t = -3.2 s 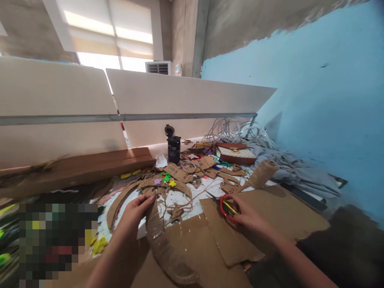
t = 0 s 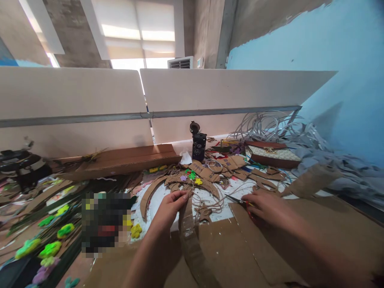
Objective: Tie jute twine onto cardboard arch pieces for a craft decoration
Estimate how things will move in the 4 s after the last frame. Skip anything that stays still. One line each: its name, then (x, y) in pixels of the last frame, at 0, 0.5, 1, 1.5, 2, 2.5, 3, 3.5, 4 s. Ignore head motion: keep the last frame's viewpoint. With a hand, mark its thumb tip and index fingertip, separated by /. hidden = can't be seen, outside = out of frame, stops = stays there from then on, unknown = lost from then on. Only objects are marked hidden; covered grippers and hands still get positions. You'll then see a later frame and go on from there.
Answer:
curved cardboard arch piece: (189, 242) (189, 237) (190, 236) (188, 238) (188, 226) (194, 213) (196, 206) (196, 202) (193, 198)
scissors with red and yellow handles: (247, 205) (256, 206) stops
length of jute twine: (195, 200) (192, 196) (197, 195) (197, 202) (199, 200) (198, 199) (196, 197) (195, 195) (193, 190)
left hand: (193, 194)/(192, 194) (196, 197)/(195, 190) (199, 201)/(192, 207) (205, 205)/(199, 212) (202, 201)/(194, 211) (200, 201)/(197, 210) (197, 198)/(192, 207) (193, 196)/(189, 207) (185, 190)/(181, 200)
right hand: (249, 203)/(242, 201) (192, 196)/(198, 203) (200, 191)/(203, 199) (199, 203)/(201, 206) (201, 198)/(203, 202) (201, 198)/(203, 202) (202, 198)/(204, 201) (202, 196)/(203, 200) (203, 192)/(201, 193)

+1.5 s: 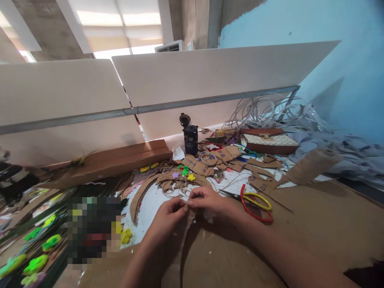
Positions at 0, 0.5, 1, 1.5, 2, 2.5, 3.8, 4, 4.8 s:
curved cardboard arch piece: (176, 244) (176, 231) (183, 216) (185, 208) (185, 203) (182, 199) (182, 196) stops
length of jute twine: (187, 203) (188, 201) (187, 199) (186, 198) (185, 195) (182, 191) stops
left hand: (194, 207)/(189, 213) (190, 202)/(183, 213) (188, 203)/(186, 212) (184, 200)/(181, 209) (181, 198)/(178, 208) (172, 192)/(169, 202) (174, 194)/(173, 200) (173, 193)/(174, 198) (168, 191)/(167, 195)
right hand: (188, 205)/(191, 207) (190, 199)/(194, 201) (191, 199)/(194, 201) (191, 198)/(194, 201) (192, 197)/(193, 199) (192, 192)/(191, 192) (192, 188)/(195, 193) (193, 189)/(195, 194) (193, 188)/(203, 196)

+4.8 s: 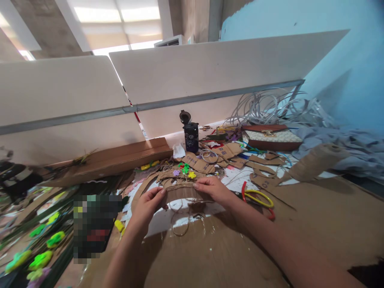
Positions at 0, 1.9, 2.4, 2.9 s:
length of jute twine: (180, 186) (181, 187) (176, 190) (175, 192)
right hand: (193, 185)/(203, 193) (200, 177)/(197, 178) unknown

